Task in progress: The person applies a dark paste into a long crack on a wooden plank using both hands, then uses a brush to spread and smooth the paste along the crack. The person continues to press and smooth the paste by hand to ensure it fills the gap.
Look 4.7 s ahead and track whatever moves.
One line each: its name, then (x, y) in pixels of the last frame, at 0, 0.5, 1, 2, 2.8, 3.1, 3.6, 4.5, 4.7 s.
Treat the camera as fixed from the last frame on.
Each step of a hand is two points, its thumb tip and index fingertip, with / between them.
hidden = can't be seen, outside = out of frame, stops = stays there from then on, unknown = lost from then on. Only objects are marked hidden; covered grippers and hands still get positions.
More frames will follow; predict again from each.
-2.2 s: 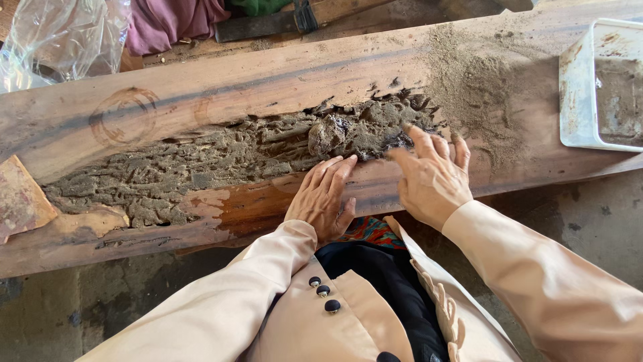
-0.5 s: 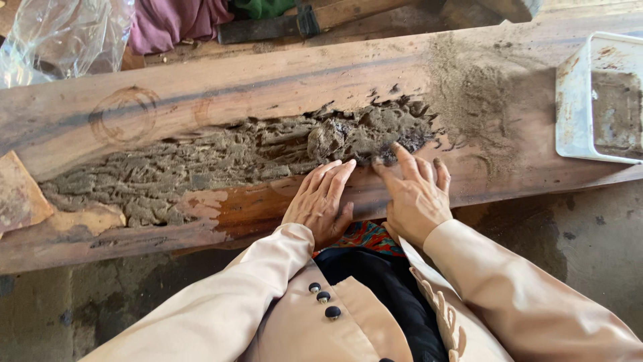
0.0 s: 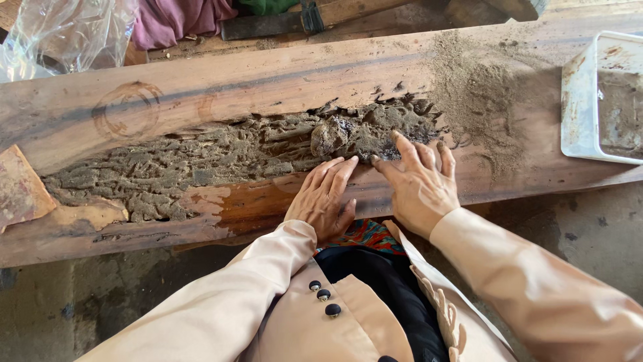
right hand: (401, 191)/(375, 160) (393, 189)/(370, 159) (396, 178)/(365, 152) (388, 193)/(371, 158) (398, 182)/(367, 154) (400, 199)/(371, 169) (400, 197)/(376, 165) (404, 196)/(376, 162) (403, 184)/(374, 155)

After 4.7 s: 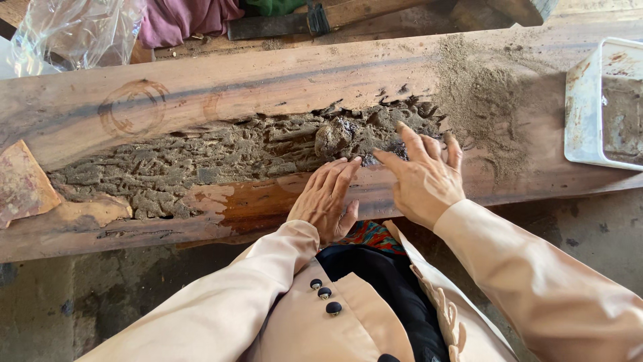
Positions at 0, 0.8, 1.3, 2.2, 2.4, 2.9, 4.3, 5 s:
left hand: (352, 204)/(354, 159) (353, 204)/(355, 159) (350, 200)/(353, 156) (349, 201)/(353, 156) (351, 201)/(352, 157) (351, 202)/(353, 158) (319, 157)/(279, 137) (313, 160)/(276, 137)
right hand: (405, 186)/(376, 157) (403, 194)/(378, 159) (410, 198)/(387, 156) (422, 194)/(402, 153) (421, 189)/(402, 149) (422, 190)/(401, 152) (437, 177)/(411, 148) (437, 173)/(406, 143)

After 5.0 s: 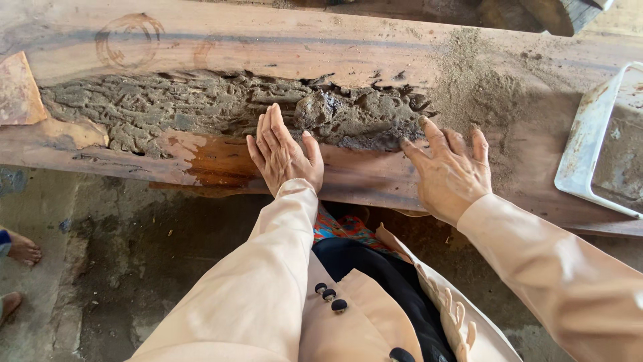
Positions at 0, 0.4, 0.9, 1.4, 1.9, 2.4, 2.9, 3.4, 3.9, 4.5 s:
right hand: (428, 176)/(405, 137) (432, 178)/(413, 148) (426, 184)/(423, 142) (440, 181)/(420, 151) (439, 142)/(414, 128) (409, 133)/(441, 58) (408, 128)/(460, 37) (412, 165)/(403, 139) (401, 168)/(389, 138) (404, 160)/(387, 134)

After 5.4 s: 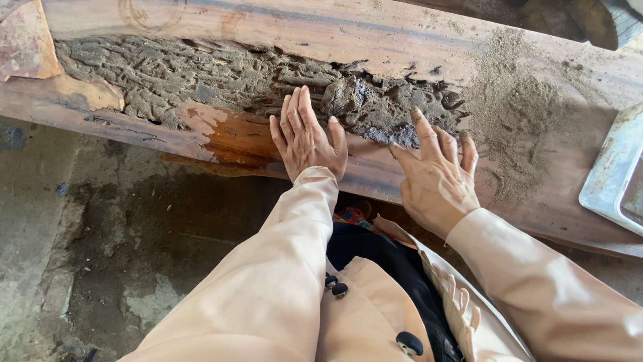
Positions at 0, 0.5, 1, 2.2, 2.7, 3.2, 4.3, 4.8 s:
right hand: (412, 185)/(395, 148) (404, 185)/(383, 143) (394, 183)/(373, 141) (394, 182)/(373, 136) (407, 183)/(387, 135) (415, 189)/(396, 144) (427, 192)/(413, 150) (432, 183)/(419, 136)

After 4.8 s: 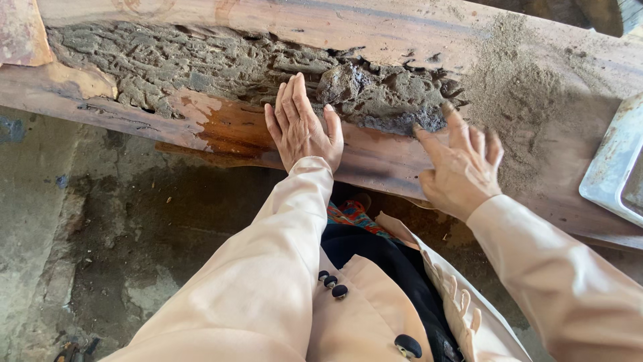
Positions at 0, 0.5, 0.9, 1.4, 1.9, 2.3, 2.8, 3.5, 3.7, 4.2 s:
lump of dark paste: (342, 83) (342, 83) (342, 83) (342, 83) (342, 83) (342, 83) (342, 83) (353, 81) (346, 74) (423, 88)
left hand: (329, 109)/(297, 74) (327, 108)/(297, 74) (327, 108)/(296, 73) (326, 111)/(296, 75) (327, 110)/(297, 75) (328, 108)/(296, 73) (328, 108)/(296, 72) (328, 111)/(327, 67) (330, 114)/(319, 69) (325, 116)/(316, 71)
right hand: (431, 176)/(418, 127) (418, 182)/(410, 128) (432, 179)/(418, 124) (438, 181)/(420, 136) (458, 172)/(436, 124) (410, 168)/(397, 125) (410, 155)/(398, 121) (354, 96)/(369, 73) (343, 82)/(358, 60) (412, 99)/(413, 90)

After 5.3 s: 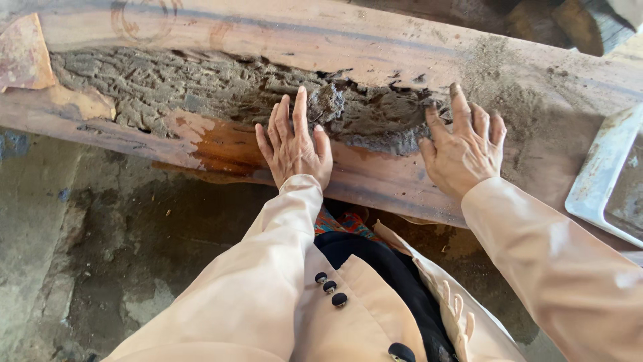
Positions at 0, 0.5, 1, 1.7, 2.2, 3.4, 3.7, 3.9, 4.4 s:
right hand: (421, 144)/(428, 107) (419, 148)/(433, 111) (423, 137)/(427, 107) (424, 145)/(431, 112) (428, 143)/(438, 110) (442, 153)/(442, 106) (434, 154)/(432, 120) (437, 150)/(444, 110) (442, 147)/(442, 108)

